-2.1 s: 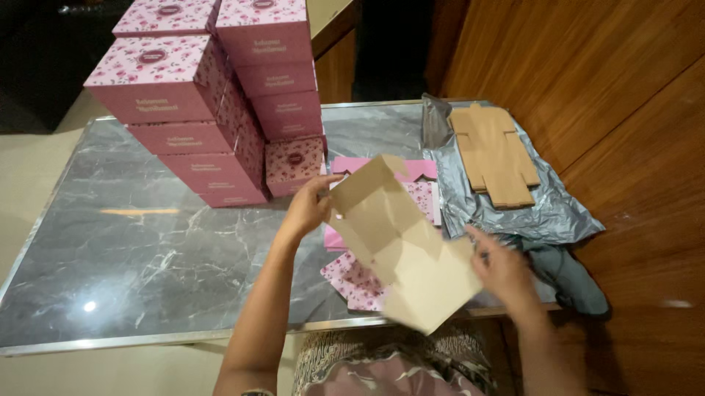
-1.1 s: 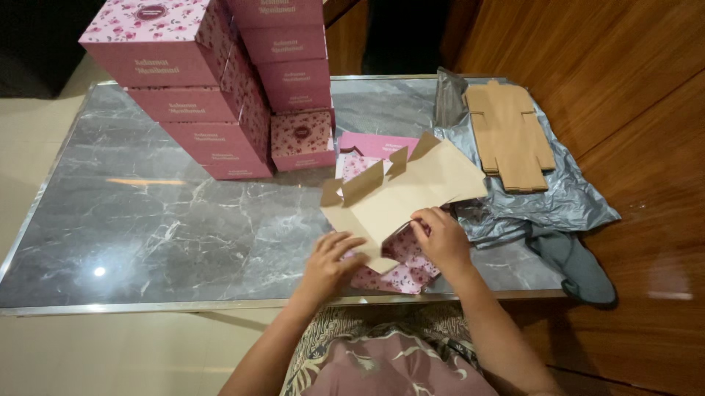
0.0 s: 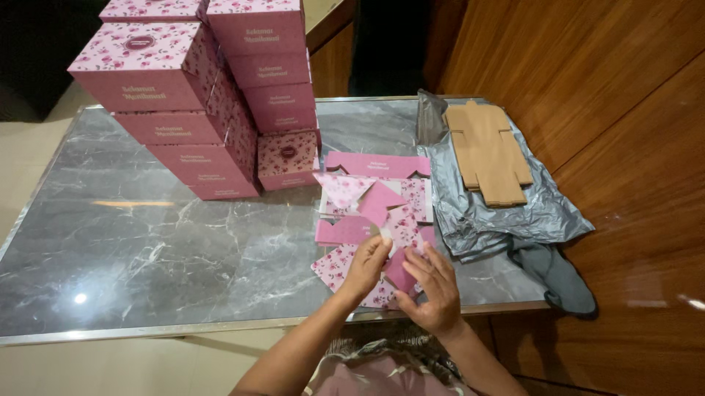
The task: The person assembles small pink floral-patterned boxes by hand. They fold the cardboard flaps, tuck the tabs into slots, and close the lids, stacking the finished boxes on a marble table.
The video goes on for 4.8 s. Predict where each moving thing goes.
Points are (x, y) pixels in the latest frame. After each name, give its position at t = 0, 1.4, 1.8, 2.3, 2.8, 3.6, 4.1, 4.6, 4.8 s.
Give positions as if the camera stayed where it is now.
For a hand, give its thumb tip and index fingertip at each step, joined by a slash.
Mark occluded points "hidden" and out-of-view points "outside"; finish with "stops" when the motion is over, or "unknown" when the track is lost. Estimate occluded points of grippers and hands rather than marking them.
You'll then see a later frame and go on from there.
pink floral cardboard box with tan interior: (386, 225) (387, 236) (387, 241) (387, 239) (388, 238) (396, 234) (399, 234) (396, 190) (404, 205)
left hand: (388, 239)/(393, 253) (413, 243)/(427, 249) (420, 249)/(433, 257) (409, 229)/(433, 237) (414, 231)/(438, 239) (418, 233)/(439, 246) (429, 242)/(447, 255) (400, 247)/(397, 244) (383, 255)/(388, 250)
right hand: (395, 287)/(407, 263) (436, 271)/(438, 269) (445, 271)/(446, 270) (449, 275)/(450, 273) (448, 270)/(451, 269) (452, 259)/(455, 259) (444, 258)/(444, 253) (449, 251)/(452, 238) (437, 248)/(453, 217)

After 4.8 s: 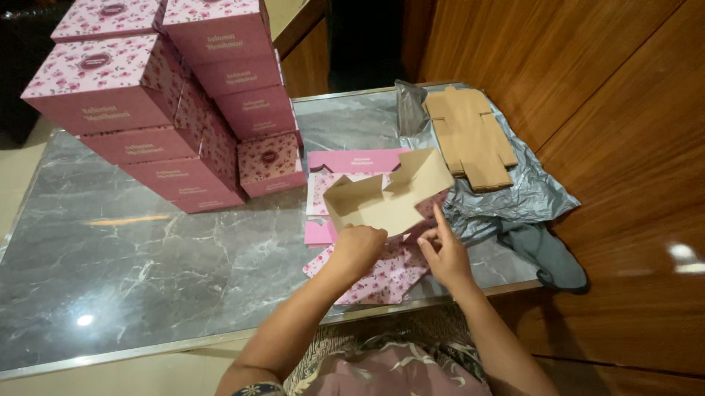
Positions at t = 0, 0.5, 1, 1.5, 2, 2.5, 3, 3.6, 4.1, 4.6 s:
right hand: (421, 239)/(435, 206) (422, 231)/(431, 209) (409, 238)/(408, 232) (404, 240)/(407, 236) (398, 244)/(399, 239) (395, 242)/(396, 238) (396, 238)/(397, 234) stops

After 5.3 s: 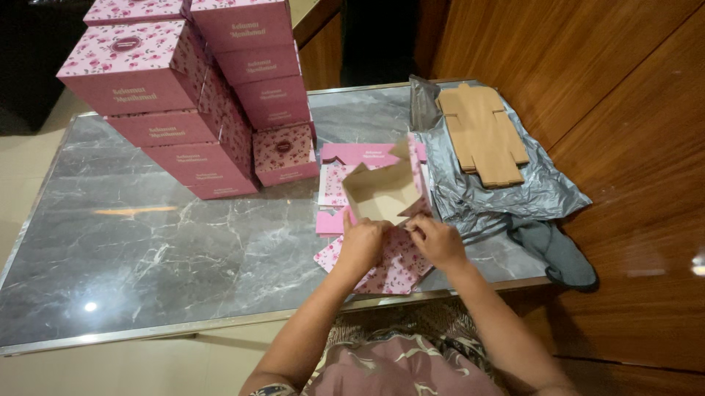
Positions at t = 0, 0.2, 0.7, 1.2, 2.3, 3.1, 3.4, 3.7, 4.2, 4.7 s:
pink floral cardboard box with tan interior: (388, 189) (394, 186) (393, 189) (408, 183) (420, 195) (415, 193) (418, 195) (410, 185) (405, 181) (410, 185)
left hand: (381, 236)/(389, 229) (383, 238)/(391, 230) (387, 239)/(391, 232) (393, 233)/(397, 223) (392, 221)/(386, 203) (375, 205)/(375, 194) (378, 208)/(380, 205) (385, 224)/(383, 199) (375, 215)/(377, 210) (374, 217)/(383, 206)
right hand: (412, 229)/(411, 226) (410, 230)/(406, 224) (405, 230)/(405, 225) (408, 227)/(409, 226) (416, 213)/(423, 209) (402, 221)/(413, 200) (402, 222)/(412, 209) (404, 217)/(398, 209) (412, 210)/(410, 206) (475, 210)/(459, 201)

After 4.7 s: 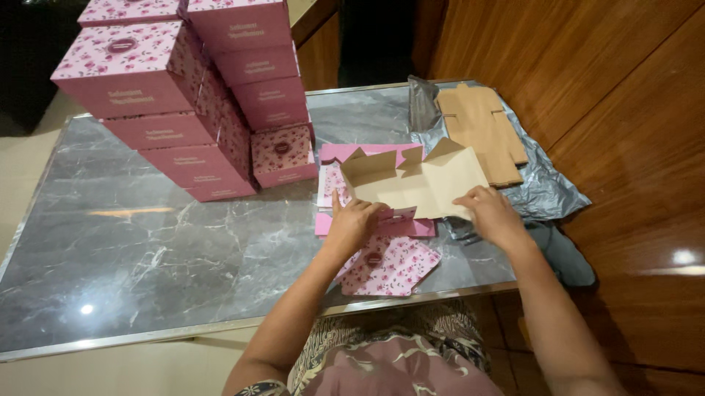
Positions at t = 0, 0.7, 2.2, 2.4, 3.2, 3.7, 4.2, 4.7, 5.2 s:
pink floral cardboard box with tan interior: (410, 185) (409, 184) (404, 177) (405, 177) (400, 174) (396, 172) (395, 186) (378, 183) (379, 186)
left hand: (373, 218)/(383, 206) (373, 218)/(377, 214) (376, 222)/(382, 217) (377, 223)/(383, 217) (381, 215)/(386, 212) (384, 214)/(385, 207) (395, 206)/(395, 187) (399, 214)/(389, 195) (396, 202)/(387, 192)
right hand: (475, 210)/(459, 201) (452, 222)/(444, 220) (408, 210)/(408, 211) (408, 209)/(408, 210) (405, 203)/(405, 207) (399, 203)/(394, 201) (434, 213)/(447, 188) (419, 208)/(422, 195) (422, 206)/(435, 187)

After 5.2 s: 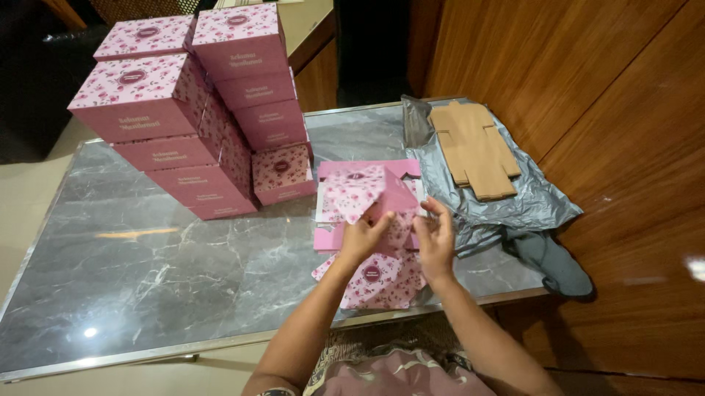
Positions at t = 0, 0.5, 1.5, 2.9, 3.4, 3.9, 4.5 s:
pink floral cardboard box with tan interior: (372, 200) (378, 212) (387, 216) (371, 217) (370, 220) (379, 223) (391, 238)
left hand: (389, 216)/(381, 206) (381, 207)/(388, 200) (377, 211)/(383, 203) (374, 211)/(371, 202) (369, 218)/(383, 214) (413, 269)/(416, 242) (358, 270)/(343, 220)
right hand: (413, 219)/(426, 200) (393, 260)/(422, 221) (416, 226)/(418, 221) (398, 241)/(398, 235) (396, 243)/(394, 234) (432, 214)/(432, 200) (407, 265)/(408, 254)

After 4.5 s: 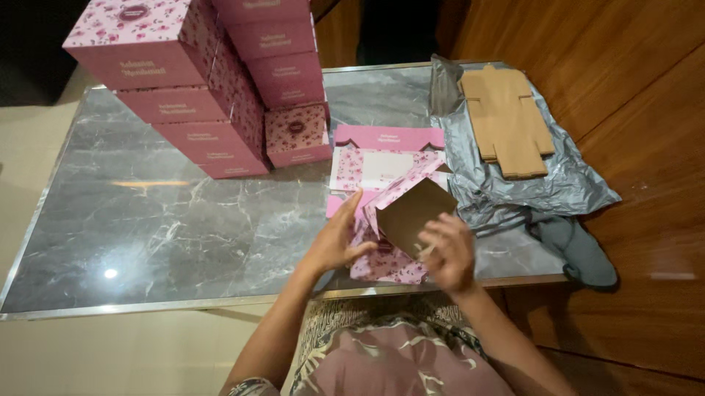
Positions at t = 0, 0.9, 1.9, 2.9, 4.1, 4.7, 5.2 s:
pink floral cardboard box with tan interior: (408, 211) (405, 194) (420, 181) (429, 192) (414, 212) stops
left hand: (370, 243)/(358, 189) (366, 212)/(355, 197) (396, 223)/(399, 217) (404, 209)/(403, 205) (405, 217)/(411, 222) (407, 216)/(416, 217) (406, 216)/(415, 212)
right hand: (424, 241)/(425, 229) (421, 234)/(426, 229) (433, 216)/(427, 209) (410, 232)/(428, 217) (438, 246)/(432, 233) (440, 237)/(430, 229) (438, 232)/(429, 223)

